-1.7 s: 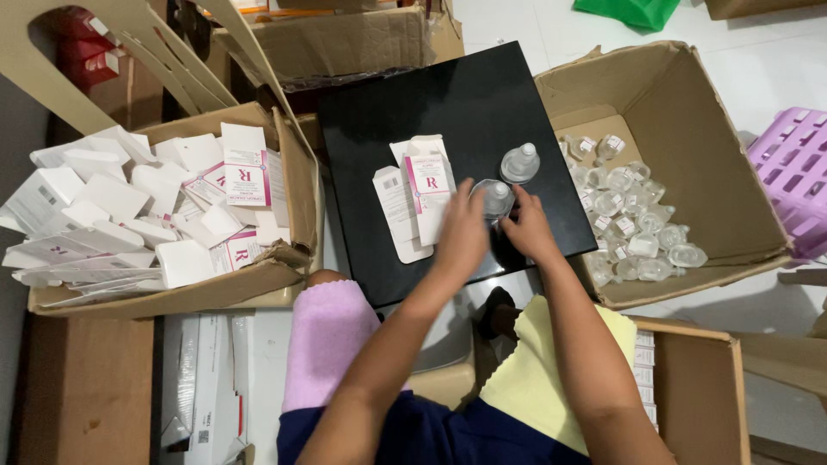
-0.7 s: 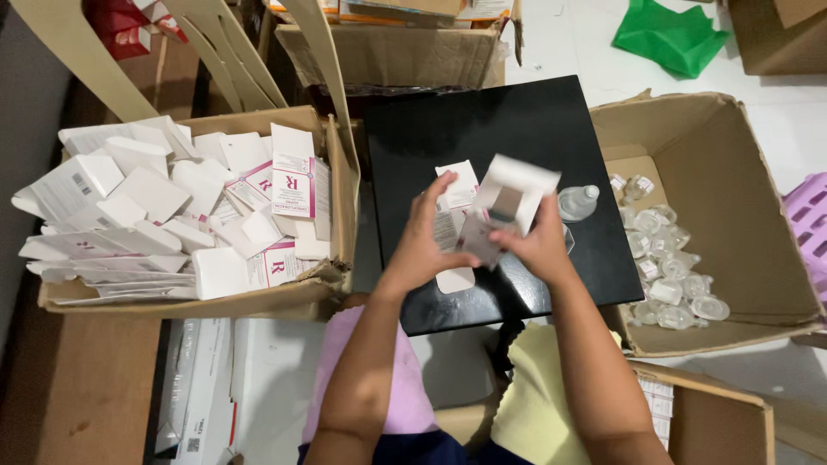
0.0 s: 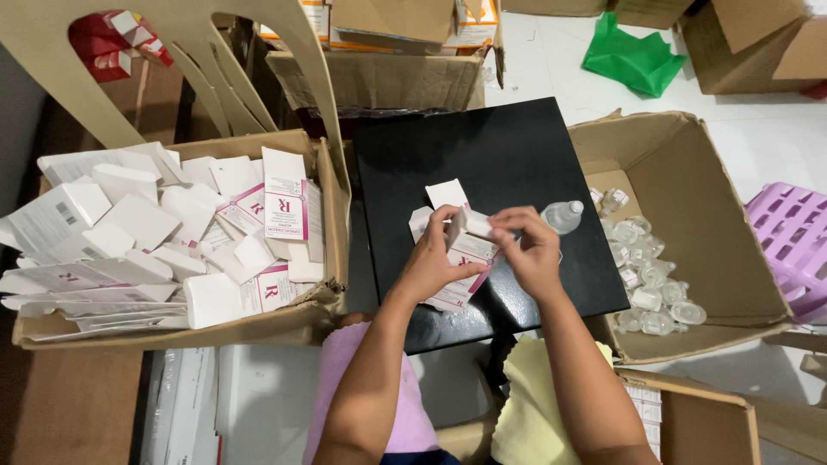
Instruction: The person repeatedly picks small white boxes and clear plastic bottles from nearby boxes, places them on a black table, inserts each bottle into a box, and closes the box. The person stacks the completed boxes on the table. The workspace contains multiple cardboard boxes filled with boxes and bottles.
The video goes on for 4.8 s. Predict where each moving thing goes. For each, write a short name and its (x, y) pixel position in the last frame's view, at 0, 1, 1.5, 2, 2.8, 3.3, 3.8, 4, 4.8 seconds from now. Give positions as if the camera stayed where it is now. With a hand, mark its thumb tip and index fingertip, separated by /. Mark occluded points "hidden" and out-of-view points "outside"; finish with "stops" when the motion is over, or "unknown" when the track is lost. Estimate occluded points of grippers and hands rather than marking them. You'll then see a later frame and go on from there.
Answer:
white and pink carton: (470, 242) (415, 221) (479, 245) (459, 253) (439, 254) (460, 244) (480, 248) (488, 244) (502, 275)
clear plastic bottle: (551, 259) (551, 259) (551, 259) (551, 259) (535, 251) (503, 279) (460, 332) (460, 313) (459, 304)
folded paper leaflet: (556, 262) (556, 262) (556, 262) (556, 262) (516, 261) (476, 273) (450, 334) (451, 309) hidden
left hand: (486, 271)/(456, 208) (401, 222)/(369, 203) (452, 265)/(439, 248) (438, 273)/(440, 255) (467, 271)/(418, 238) (481, 277)/(444, 235) (483, 283)/(465, 231) (487, 289)/(482, 243) (481, 292)/(481, 234)
right hand: (495, 231)/(495, 228) (496, 238)/(493, 220) (467, 281)/(499, 231) (473, 267)/(492, 250) (504, 255)/(568, 229) (500, 285)/(513, 243) (490, 334)/(470, 286) (480, 319)/(472, 269) (490, 307)/(466, 266)

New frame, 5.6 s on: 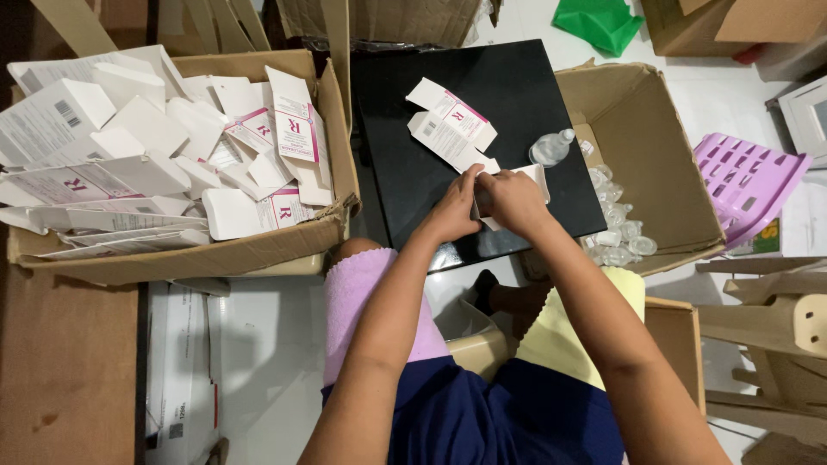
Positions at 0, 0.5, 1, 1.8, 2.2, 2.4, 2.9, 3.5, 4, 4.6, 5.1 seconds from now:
white and pink carton: (498, 201) (494, 200) (492, 197) (488, 199) (492, 194) (491, 193) (491, 195) (506, 188) (490, 205) (542, 80) (499, 92)
left hand: (479, 227)/(481, 167) (479, 227)/(481, 164) (480, 227)/(479, 163) (479, 228)/(477, 164) (480, 226)/(478, 162) (480, 227)/(476, 162) (480, 226)/(476, 160) (495, 207)/(486, 188) (485, 216)/(471, 173) (480, 189)/(454, 153) (477, 181)/(455, 151)
right hand: (485, 207)/(484, 188) (492, 202)/(483, 193) (502, 198)/(492, 191) (495, 206)/(492, 195) (487, 205)/(483, 192) (485, 202)/(489, 196) (484, 191)/(487, 190) (538, 172)/(537, 170) (487, 211)/(491, 198) (541, 109)/(558, 85) (516, 104)/(505, 79)

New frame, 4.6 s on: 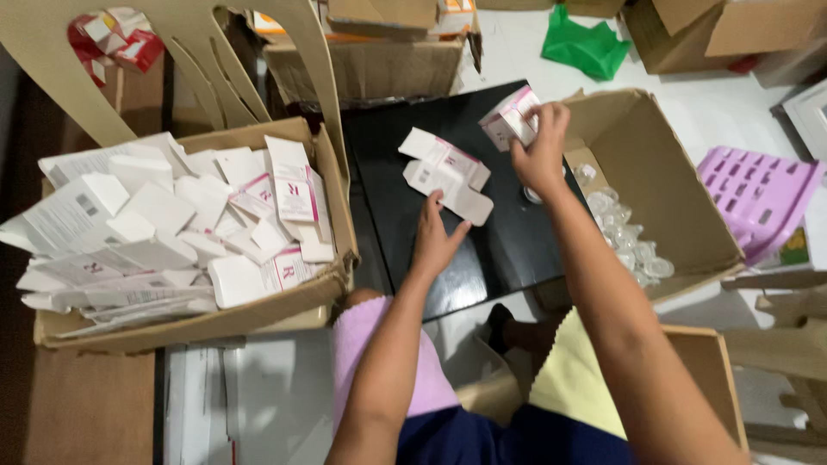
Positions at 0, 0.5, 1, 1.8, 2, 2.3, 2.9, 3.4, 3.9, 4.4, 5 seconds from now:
white and pink carton: (512, 118) (476, 131) (485, 128) stops
white and pink carton: (446, 173) (438, 177) (431, 192) (459, 186) (444, 187) (457, 196) (463, 215) (450, 214) (461, 193) stops
left hand: (469, 223)/(439, 191) (464, 215)/(440, 189) (445, 208)/(406, 197) (457, 207)/(426, 167) (456, 217)/(416, 165) (472, 218)/(436, 171) (478, 231)/(468, 182) (473, 221)/(463, 173) (473, 217)/(432, 173) (477, 214)/(416, 172) (459, 193)/(396, 166)
right hand: (517, 142)/(529, 119) (496, 137)/(482, 115) (459, 204)/(474, 173) (485, 213)/(472, 198) (496, 198)/(490, 179) (472, 210)/(474, 182) (489, 203)/(492, 190) (468, 218)/(481, 196) (495, 196)/(481, 197) (505, 184)/(508, 175) outside

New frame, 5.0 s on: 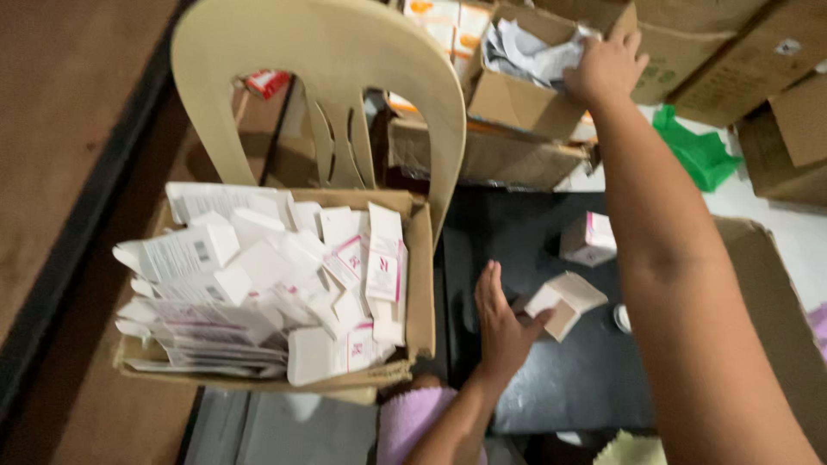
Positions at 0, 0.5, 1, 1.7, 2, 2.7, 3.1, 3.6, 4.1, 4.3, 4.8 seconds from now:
white and pink carton: (562, 306) (562, 306) (562, 306) (562, 306) (562, 306) (562, 306) (546, 311) (553, 329) (566, 353) (564, 351) (560, 337)
clear plastic bottle: (623, 318) (623, 318) (623, 318) (629, 342) (606, 352) (603, 345) (602, 351) (596, 334) (565, 350) (556, 343) hidden
folded paper leaflet: hidden hidden (684, 288) (636, 354) (622, 356) (590, 359) (574, 350) (584, 309) (543, 346) hidden hidden
left hand: (556, 311)/(494, 264) (559, 314)/(502, 271) (638, 403)/(646, 379) (635, 363)/(634, 324) (617, 379)/(620, 338) (588, 370)/(580, 336) (547, 342)/(525, 305) (539, 354)/(547, 308) (536, 365)/(553, 311) (539, 364)/(549, 310) (539, 358)/(544, 302)
right hand: (568, 72)/(586, 44) (608, 59)/(618, 52) (718, 324)/(719, 314) (638, 351)/(630, 323) (618, 356)/(608, 338) (590, 360)/(627, 340) (585, 370)/(608, 335) (582, 345)/(613, 316) (569, 370)/(558, 330) (568, 360)/(550, 325) (546, 341)/(541, 311)

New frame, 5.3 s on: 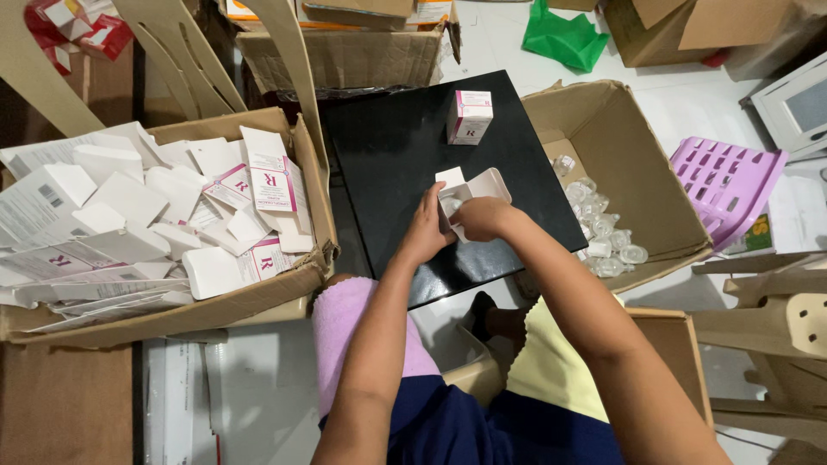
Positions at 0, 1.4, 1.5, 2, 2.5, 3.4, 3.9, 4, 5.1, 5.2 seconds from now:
white and pink carton: (464, 207) (460, 201) (460, 203) (458, 200) (454, 198) (425, 120) (432, 116) stops
left hand: (455, 233)/(442, 181) (458, 232)/(443, 179) (463, 231)/(439, 176) (459, 220)/(443, 186) (455, 216)/(433, 185) (451, 212)/(411, 175) (447, 206)/(407, 177) (448, 211)/(413, 180) (590, 224)/(589, 204) (588, 223)/(586, 202)
right hand: (473, 231)/(450, 229) (463, 232)/(444, 203) (474, 223)/(442, 197) (454, 209)/(462, 188) (446, 218)/(447, 201) (433, 131)/(431, 123) (432, 170)/(432, 145) (451, 200)/(448, 179) (551, 278)/(556, 267) (552, 278)/(554, 265)

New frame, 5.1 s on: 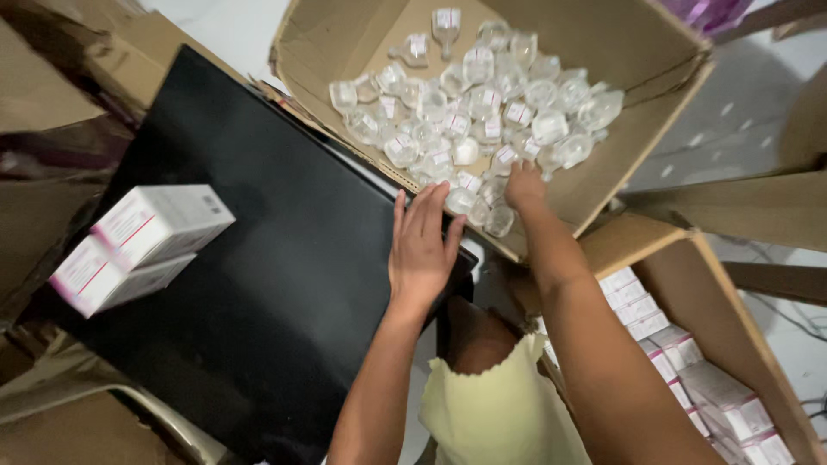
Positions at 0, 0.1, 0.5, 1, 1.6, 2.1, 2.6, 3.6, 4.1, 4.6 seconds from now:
clear plastic bottle: hidden hidden (510, 150) (298, 304) (281, 303) (289, 306) (280, 307) (254, 308) (257, 332) (257, 332)
folded paper leaflet: hidden hidden hidden hidden hidden hidden outside (230, 271) (327, 313) (300, 420)
bunch of flat white and pink cartons: outside outside outside outside outside outside outside outside outside (57, 437)
left hand: (465, 216)/(448, 185) (462, 214)/(443, 184) (466, 212)/(446, 184) (316, 334)/(258, 309) (274, 330)/(245, 310) (282, 335)/(253, 311) (279, 334)/(245, 314) (246, 334)/(208, 307) outside outside
right hand: (511, 184)/(513, 163) (513, 181)/(510, 160) (497, 152)/(508, 144) (299, 331)/(280, 322) outside outside outside (216, 241)/(229, 242) (330, 311)/(299, 265) (208, 387)/(173, 338)

